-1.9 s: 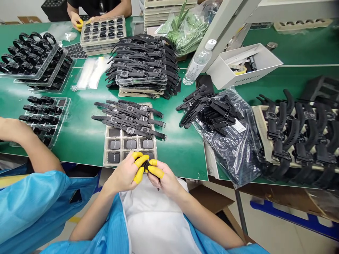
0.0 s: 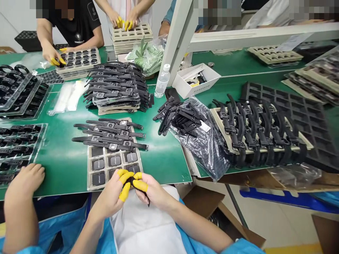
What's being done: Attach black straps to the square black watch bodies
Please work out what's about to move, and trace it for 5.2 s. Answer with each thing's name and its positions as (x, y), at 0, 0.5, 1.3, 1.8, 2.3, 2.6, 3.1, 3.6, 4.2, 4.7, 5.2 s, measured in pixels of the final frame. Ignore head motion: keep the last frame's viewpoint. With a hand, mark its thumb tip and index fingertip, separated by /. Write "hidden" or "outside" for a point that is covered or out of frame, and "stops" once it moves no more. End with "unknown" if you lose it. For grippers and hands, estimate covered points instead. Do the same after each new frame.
square black watch body: (130, 181) (97, 173) (135, 179) (135, 181) (119, 175) (97, 156) (97, 151) stops
black watch strap: (143, 193) (116, 179) (135, 191) (121, 183) (110, 177) (86, 156) (85, 149) (81, 151) stops
black watch strap with buckle: hidden (137, 189) (144, 187) (141, 185) (138, 177) (112, 154) stops
square black watch body: (131, 157) (131, 157) (131, 157) (131, 157) (131, 157) (131, 157) (131, 157) (132, 157) (133, 179) stops
black watch strap: hidden hidden hidden hidden hidden hidden (192, 131) (175, 152) (143, 191) stops
left hand: (127, 185)/(136, 175) (102, 172)/(100, 169) (129, 181)/(138, 169) (133, 187)/(141, 174) (106, 179)/(116, 173) (87, 157)/(93, 156) (92, 147)/(91, 148) (132, 165)/(132, 164) (130, 181)/(140, 170) (133, 184)/(141, 171) (134, 185)/(138, 172)
right hand: (133, 180)/(134, 183) (132, 190)/(137, 197) (136, 180)/(139, 184) (135, 182)/(138, 185) (139, 181)/(138, 182) (175, 138)/(177, 128) (189, 132)/(188, 129) unknown

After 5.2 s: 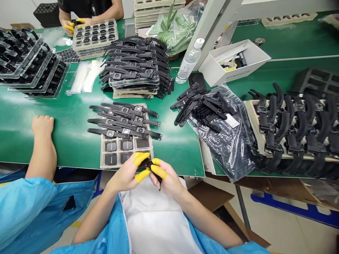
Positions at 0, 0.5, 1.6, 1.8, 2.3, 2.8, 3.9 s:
square black watch body: (145, 164) (107, 147) (146, 166) (147, 166) (146, 165) (141, 144) (141, 144)
black watch strap: (156, 176) (128, 161) (147, 178) (144, 175) (139, 169) (128, 140) (129, 141)
black watch strap with buckle: hidden (156, 167) (157, 176) (157, 174) (157, 168) (154, 146) (155, 148)
left hand: (144, 169)/(150, 158) (117, 147)/(117, 144) (142, 166)/(153, 156) (146, 171)/(155, 158) (140, 169)/(150, 157) (122, 139)/(127, 140) (125, 148)/(127, 144)
right hand: (152, 165)/(150, 169) (150, 168)/(153, 171) (150, 166)/(150, 170) (151, 165)/(151, 169) (148, 169)/(149, 169) (160, 146)/(157, 147) (172, 100)/(172, 98)

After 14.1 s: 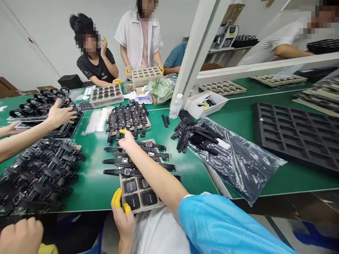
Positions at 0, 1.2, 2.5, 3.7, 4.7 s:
square black watch body: (144, 183) (147, 185) (162, 204) (132, 196) (165, 204)
black watch strap: hidden (204, 169) (174, 213) (151, 205) (163, 211)
black watch strap with buckle: hidden hidden hidden (176, 221) (173, 208)
left hand: (125, 203)/(123, 190) (146, 192)/(150, 190) (158, 208)/(168, 195) (137, 195)/(137, 192) (164, 209)/(169, 195)
right hand: (120, 127)/(119, 128) (203, 155)/(195, 162) (166, 205)/(165, 213) (165, 211)/(169, 222) (168, 200)/(170, 209)

